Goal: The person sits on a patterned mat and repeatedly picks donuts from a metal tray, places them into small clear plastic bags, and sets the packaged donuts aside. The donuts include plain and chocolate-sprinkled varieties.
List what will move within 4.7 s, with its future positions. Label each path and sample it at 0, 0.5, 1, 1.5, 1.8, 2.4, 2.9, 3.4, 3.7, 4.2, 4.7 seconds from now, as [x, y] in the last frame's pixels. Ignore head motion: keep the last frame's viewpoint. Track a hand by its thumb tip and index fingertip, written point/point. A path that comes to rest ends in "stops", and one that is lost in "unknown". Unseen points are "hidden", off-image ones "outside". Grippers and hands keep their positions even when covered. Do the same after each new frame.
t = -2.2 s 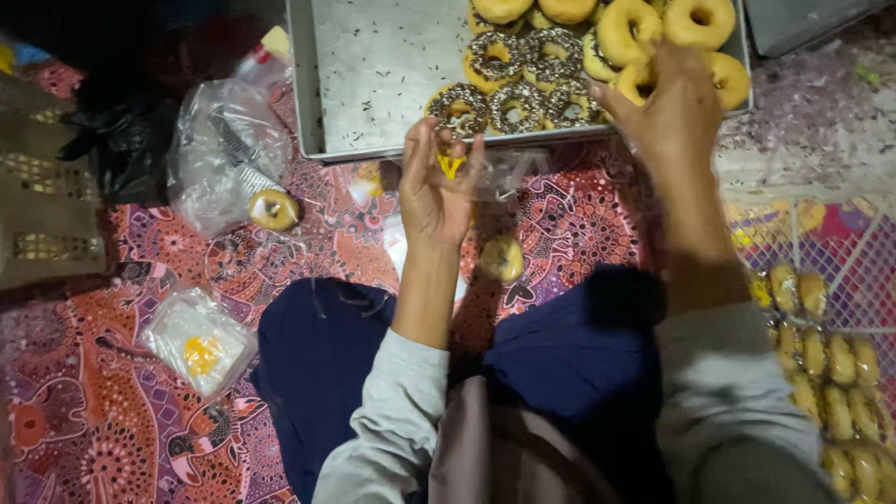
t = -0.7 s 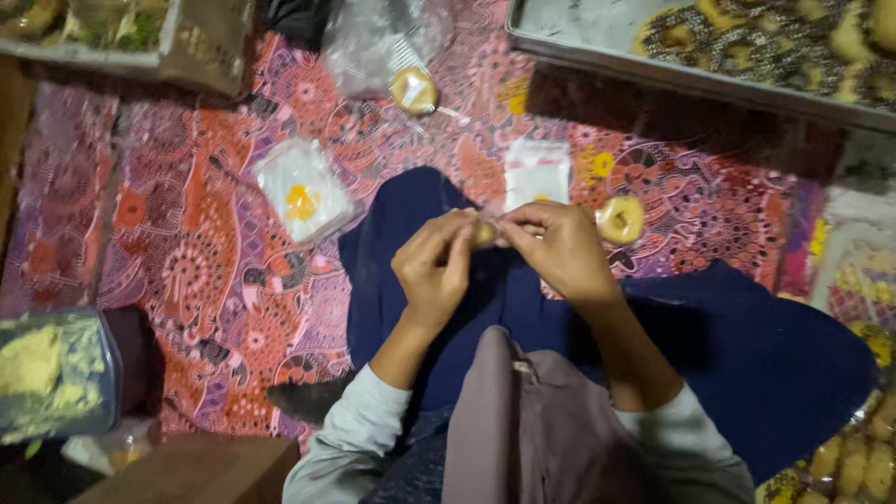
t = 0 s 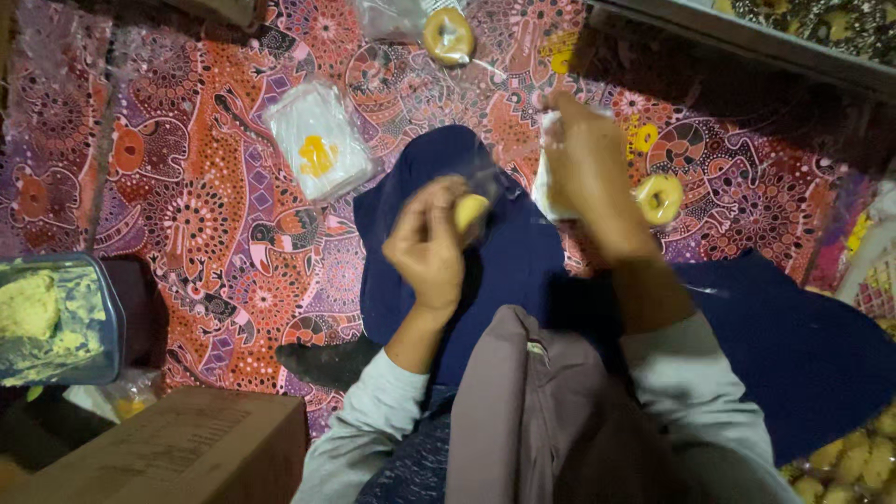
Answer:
chocolate-sprinkled donut: [469, 214] [486, 242] [489, 221] [668, 212] [686, 209] stops
chocolate-sprinkled donut: hidden hidden hidden hidden hidden hidden hidden outside [685, 136] [591, 164] [481, 226]
clear bag with yellow print: [473, 204] [486, 235] [489, 218] [665, 211] [683, 210] stops
clear bag with yellow print: [597, 163] [597, 163] [597, 163] [597, 163] [613, 167] [795, 114] [802, 72] [695, 27] [719, 63] [686, 144] [491, 205]
left hand: [441, 202]/[447, 188] [449, 194]/[472, 195] [492, 225]/[473, 239] [569, 178]/[574, 159] [572, 177]/[576, 166] [648, 136]/[654, 113] [670, 75]/[658, 32] [618, 70]/[619, 52] [605, 62]/[639, 50] [611, 229]/[619, 200] [464, 195]/[469, 187]
right hand: [507, 212]/[503, 176] [511, 209]/[494, 197] [525, 229]/[529, 223] [683, 184]/[711, 170] [626, 147]/[654, 130] [708, 161]/[718, 131] [879, 82]/[867, 90] outside [666, 165]/[721, 100] [619, 208]/[609, 159] [497, 215]/[487, 196]

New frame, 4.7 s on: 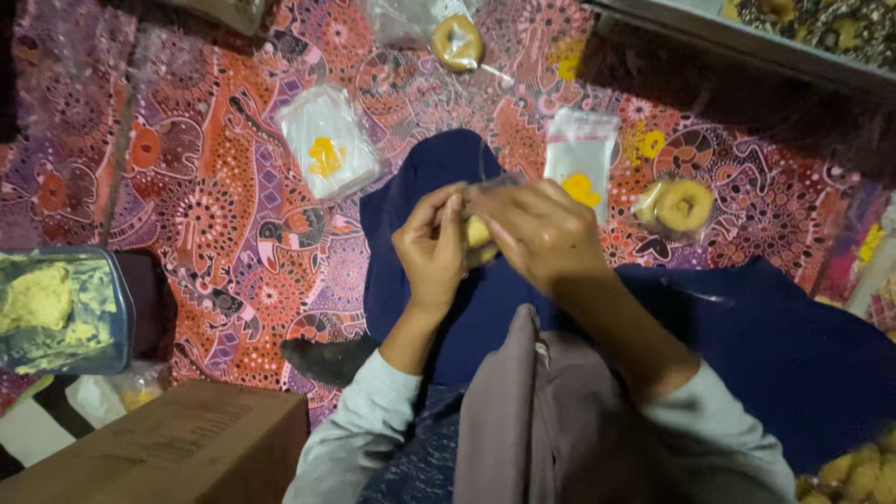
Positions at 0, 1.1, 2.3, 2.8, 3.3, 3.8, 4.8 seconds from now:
bagged donut: [655, 206] [655, 206] hidden [703, 208] outside hidden hidden
chocolate-sprinkled donut: [683, 206] [683, 206] hidden [690, 197] outside hidden hidden
chocolate-sprinkled donut: [477, 235] [451, 245] [714, 215] [691, 186] outside hidden hidden
clear bag with yellow print: [679, 207] [679, 207] hidden [689, 197] outside hidden hidden
clear bag with yellow print: [480, 224] [452, 240] [721, 214] [713, 187] outside hidden hidden
clear bag with yellow print: [580, 165] [580, 165] [580, 165] [580, 165] [580, 165] [592, 168] [822, 146]
left hand: [461, 202]/[467, 194] [403, 197]/[428, 195] [688, 195]/[673, 192] [683, 179]/[672, 187] [617, 172]/[609, 161] [589, 163]/[579, 164] [792, 143]/[812, 123]
right hand: [493, 225]/[483, 206] [480, 236]/[481, 200] [732, 212]/[728, 210] [692, 199]/[689, 194] outside outside [835, 186]/[869, 150]

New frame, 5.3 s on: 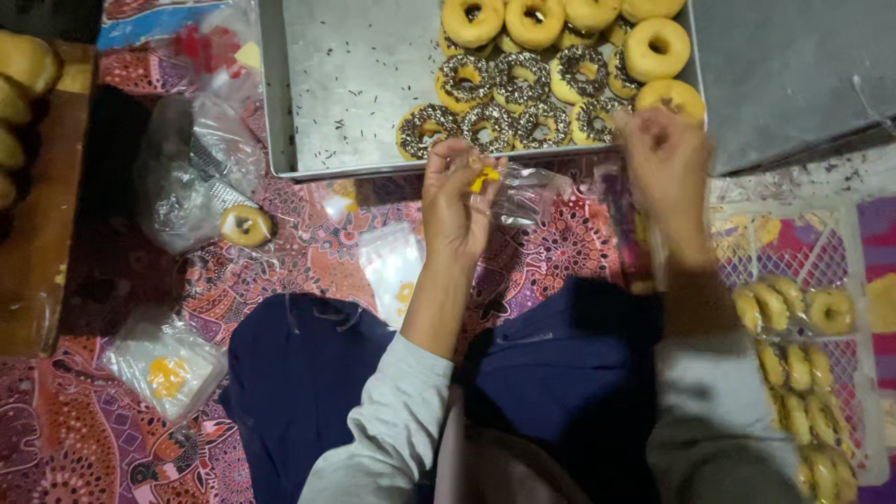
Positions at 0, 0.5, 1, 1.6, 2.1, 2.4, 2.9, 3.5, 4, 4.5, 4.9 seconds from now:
chocolate-sprinkled donut: [669, 106] [584, 214] [378, 251] [273, 454] [332, 381] [357, 377] [325, 385] [522, 265] stops
clear bag with yellow print: [507, 189] [433, 171] [382, 229] [290, 419] [338, 348] [364, 366] [325, 375] [522, 265] stops
clear bag with yellow print: [392, 273] [392, 273] [392, 273] [392, 273] [392, 273] [392, 273] [392, 273] [421, 255] [460, 220] [486, 145] [459, 134]
left hand: [480, 164]/[464, 145] [399, 164]/[415, 149] [428, 278]/[399, 228] [273, 394]/[290, 383] [344, 354]/[340, 341] [344, 362]/[335, 351] [285, 388]/[289, 397] [425, 258]/[419, 246] [435, 217]/[432, 203] [461, 120]/[452, 109] [454, 126]/[461, 113]
right hand: [609, 135]/[620, 132] [576, 231]/[594, 163] [432, 250]/[422, 210] [290, 420]/[295, 411] unknown

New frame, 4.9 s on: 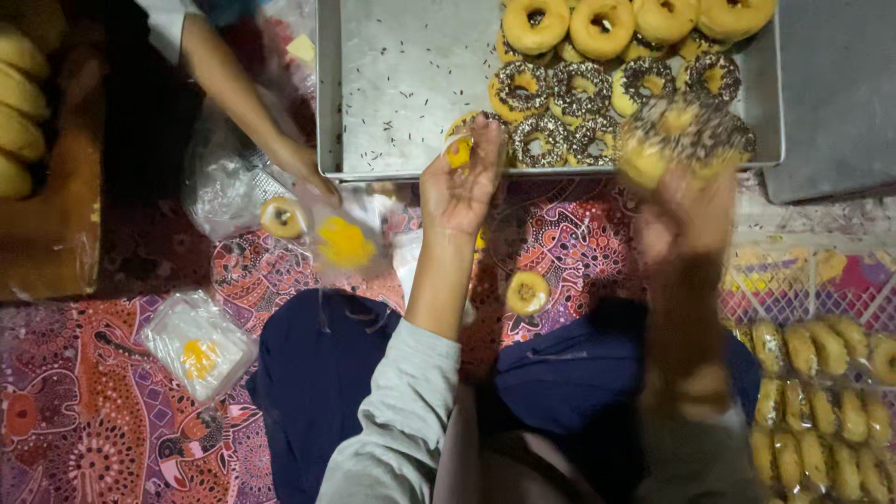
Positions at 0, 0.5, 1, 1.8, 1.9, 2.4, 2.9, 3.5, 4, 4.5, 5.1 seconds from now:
chocolate-sprinkled donut: [682, 143] [471, 203] [365, 315] [293, 466] [323, 435] [286, 430] [487, 298] [515, 308] stops
clear bag with yellow print: [465, 147] [458, 184] [357, 318] [277, 460] [312, 430] [282, 433] [484, 300] [515, 308] stops
clear bag with yellow print: hidden hidden hidden hidden hidden hidden hidden [411, 296] [410, 288] [383, 326] [388, 304]
left hand: [460, 140]/[469, 124] [481, 241]/[473, 197] [423, 399]/[402, 365] [251, 464]/[253, 445] [263, 474]/[254, 456] [250, 474]/[261, 474] [380, 297]/[366, 284] [382, 281]/[376, 274] [357, 272]/[356, 271] [365, 298]/[359, 292] [402, 305]/[392, 304]
right hand: [666, 163]/[711, 108] [477, 246]/[495, 186] [410, 335]/[396, 290] [348, 400]/[339, 369] [341, 437]/[329, 396] [315, 423]/[322, 420] [492, 294]/[484, 282] [406, 277]/[408, 257] [434, 305]/[445, 289] [385, 304]/[385, 289] [425, 309]/[420, 281]

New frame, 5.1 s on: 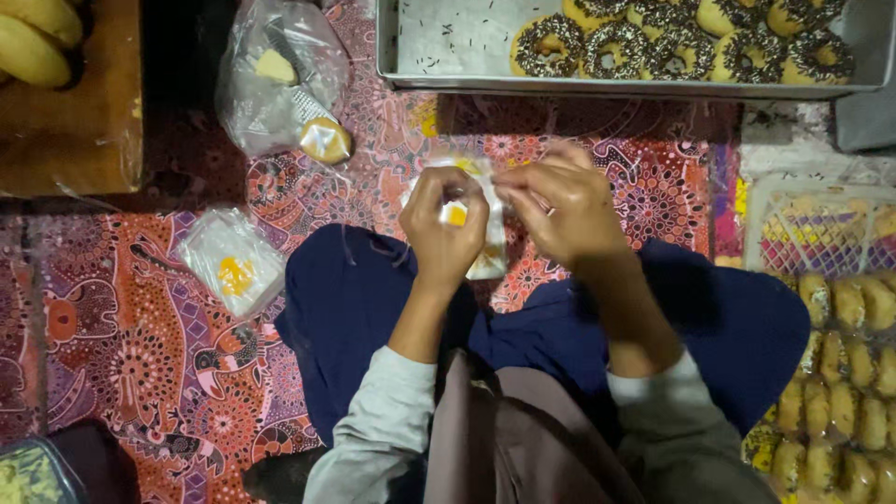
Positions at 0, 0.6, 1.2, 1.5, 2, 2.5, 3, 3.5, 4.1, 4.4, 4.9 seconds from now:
chocolate-sprinkled donut: hidden hidden outside outside [425, 132] [370, 215] [344, 344] [356, 311] [312, 303] [381, 276] [553, 223]
clear bag with yellow print: [462, 182] [470, 131] [442, 75] [383, 61] [387, 110] [369, 212] [339, 329] [350, 303] [312, 300] [384, 275] [553, 223]
left hand: [471, 191]/[464, 185] [505, 201]/[495, 170] [396, 42]/[391, 39] [325, 49]/[365, 36] [332, 93]/[386, 41] [421, 265]/[398, 233] [320, 311]/[328, 298] [303, 333]/[300, 314] [293, 329]/[307, 338] [363, 294]/[364, 306] [562, 227]/[546, 227]
right hand: [502, 188]/[503, 155] [511, 187]/[500, 152] outside outside [427, 166]/[446, 87] [422, 244]/[388, 190] [331, 339]/[318, 327] [380, 338]/[365, 296] [349, 296]/[353, 294] [419, 265]/[422, 262] [571, 214]/[572, 206]

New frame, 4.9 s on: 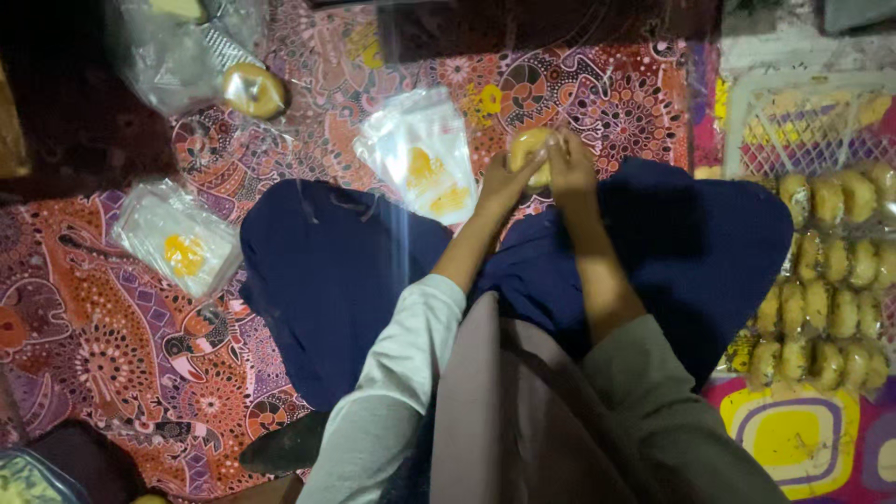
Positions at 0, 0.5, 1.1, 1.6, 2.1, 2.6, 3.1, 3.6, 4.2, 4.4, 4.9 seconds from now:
chocolate-sprinkled donut: hidden hidden hidden hidden hidden hidden hidden hidden outside [419, 89] [322, 123]
clear bag with yellow print: hidden hidden hidden hidden [408, 162] [403, 156] [383, 134] [394, 92] [315, 44] [323, 52] [324, 110]
left hand: [541, 158]/[525, 160] [548, 225]/[503, 146] [544, 205]/[502, 128] [559, 174]/[547, 154] [348, 150]/[342, 148] [344, 145]/[349, 146] [350, 121]/[344, 120] [366, 55]/[337, 22] [244, 50]/[293, 11] [241, 60]/[278, 12] [417, 227]/[349, 159]
right hand: [550, 142]/[551, 132] [620, 132]/[628, 114] [634, 108]/[676, 74] [757, 134]/[799, 115] unknown

